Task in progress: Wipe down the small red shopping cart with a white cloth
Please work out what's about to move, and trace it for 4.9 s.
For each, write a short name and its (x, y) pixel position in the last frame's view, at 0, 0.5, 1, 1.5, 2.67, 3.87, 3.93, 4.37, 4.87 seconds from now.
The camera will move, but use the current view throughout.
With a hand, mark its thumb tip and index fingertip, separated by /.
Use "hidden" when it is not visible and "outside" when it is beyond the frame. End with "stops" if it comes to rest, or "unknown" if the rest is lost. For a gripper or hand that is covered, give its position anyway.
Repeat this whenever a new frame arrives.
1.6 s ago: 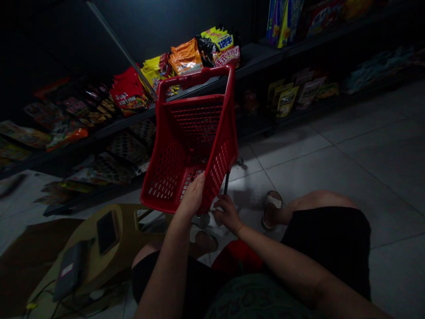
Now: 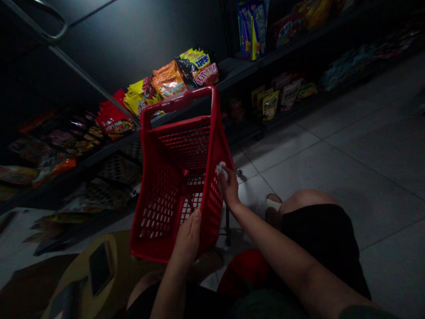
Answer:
small red shopping cart: (183, 180) (184, 181) (184, 178) (184, 175) (186, 172) (186, 165) stops
white cloth: (221, 170) (226, 170) (222, 172) (234, 159) (230, 169) (211, 203) (207, 217) (211, 201) (217, 199)
left hand: (198, 210)/(203, 206) (198, 214)/(204, 210) (198, 214)/(204, 211) (198, 212)/(204, 212) (197, 205)/(204, 206) (193, 199)/(199, 197) stops
right hand: (222, 175)/(223, 169) (226, 174)/(226, 170) (224, 176)/(223, 172) (235, 159)/(233, 156) (230, 170)/(229, 167) (209, 202)/(211, 195) (205, 213)/(207, 206) (209, 202)/(212, 194) (215, 202)/(217, 198)

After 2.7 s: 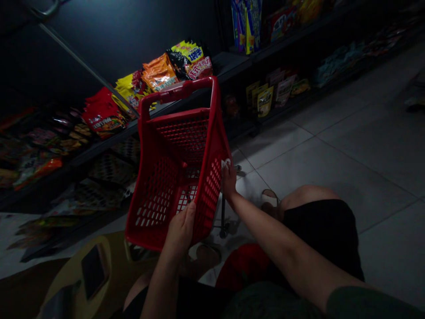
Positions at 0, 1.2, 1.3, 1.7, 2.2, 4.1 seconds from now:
small red shopping cart: (181, 170) (180, 163) stops
white cloth: (226, 166) (207, 201) (203, 216) (207, 198) (213, 196) (211, 166)
left hand: (193, 204)/(200, 204) (188, 198)/(195, 196) (188, 197)/(194, 195) (188, 197)/(194, 194) (187, 197)/(195, 195) (190, 195)/(195, 191)
right hand: (226, 167)/(224, 164) (205, 200)/(206, 193) (201, 211)/(203, 204) (205, 200)/(208, 192) (212, 199)/(213, 196) (211, 173)/(213, 167)

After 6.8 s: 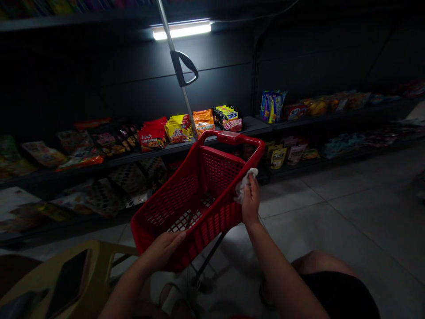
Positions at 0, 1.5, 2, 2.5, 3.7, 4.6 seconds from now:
white cloth: (246, 183) hidden (209, 217) (230, 193) (212, 212) (231, 192)
left hand: (186, 233)/(182, 250) (187, 228)/(186, 243) (187, 227)/(185, 242) (189, 227)/(188, 243) (188, 229)/(187, 245) (188, 231)/(183, 247)

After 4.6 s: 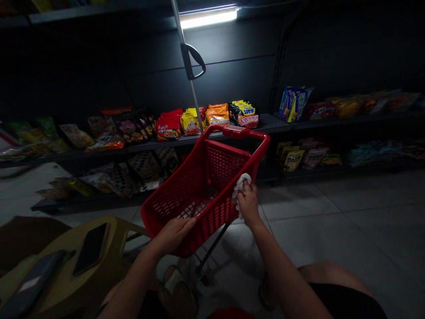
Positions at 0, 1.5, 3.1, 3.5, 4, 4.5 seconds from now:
small red shopping cart: (206, 191) (204, 196) (213, 195) (206, 193) (205, 195) (202, 197)
white cloth: (241, 188) (238, 189) (251, 183) (247, 183) (242, 183) (267, 175)
left hand: (196, 219)/(191, 234) (198, 222)/(197, 237) (205, 253)/(208, 228) (229, 221)/(216, 195) (218, 203)/(219, 204) (210, 207)/(211, 205)
right hand: (241, 189)/(243, 176) (245, 192)/(238, 188) (250, 184)/(251, 183) (216, 207)/(213, 202) (246, 186)/(241, 180) (275, 172)/(266, 166)

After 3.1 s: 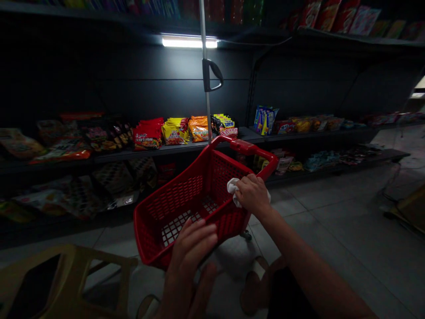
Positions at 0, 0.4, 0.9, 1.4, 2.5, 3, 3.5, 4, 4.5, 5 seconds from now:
small red shopping cart: (201, 204) (194, 203) (192, 205) (189, 207) (195, 206) (196, 210) (199, 211) (204, 211) (202, 203) (205, 205)
white cloth: (235, 190) (232, 190) (228, 190) (249, 181) (238, 228) (218, 207) (217, 233) (213, 285) (207, 260) (247, 246)
left hand: (200, 260)/(202, 234) (218, 228)/(204, 203) (206, 212)/(206, 213) (198, 217)/(199, 215) (197, 209)/(195, 223) (190, 217)/(189, 231) (188, 219)/(186, 233) (181, 216)/(178, 231) (200, 219)/(199, 236) (203, 224)/(198, 238)
right hand: (234, 190)/(235, 189) (204, 215)/(201, 211) (231, 192)/(226, 187) (255, 178)/(247, 173) (240, 209)/(224, 208) (225, 205)/(213, 207) unknown

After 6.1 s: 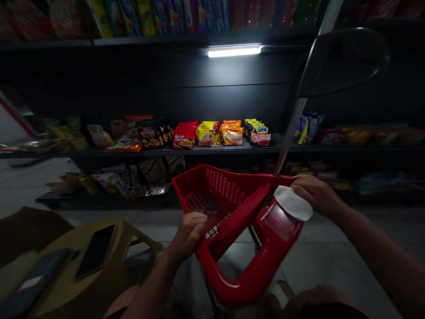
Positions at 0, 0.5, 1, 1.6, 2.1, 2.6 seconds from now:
small red shopping cart: (229, 217) (230, 212) (231, 210) (236, 207) (231, 206) (242, 200)
white cloth: (292, 203) (286, 206) (272, 217) (268, 212) (287, 219) (213, 212)
right hand: (297, 187)/(295, 195) (296, 189)/(298, 201) (284, 204)/(281, 211) (278, 198)/(281, 205) (289, 209)/(284, 209) (202, 251)/(190, 233)

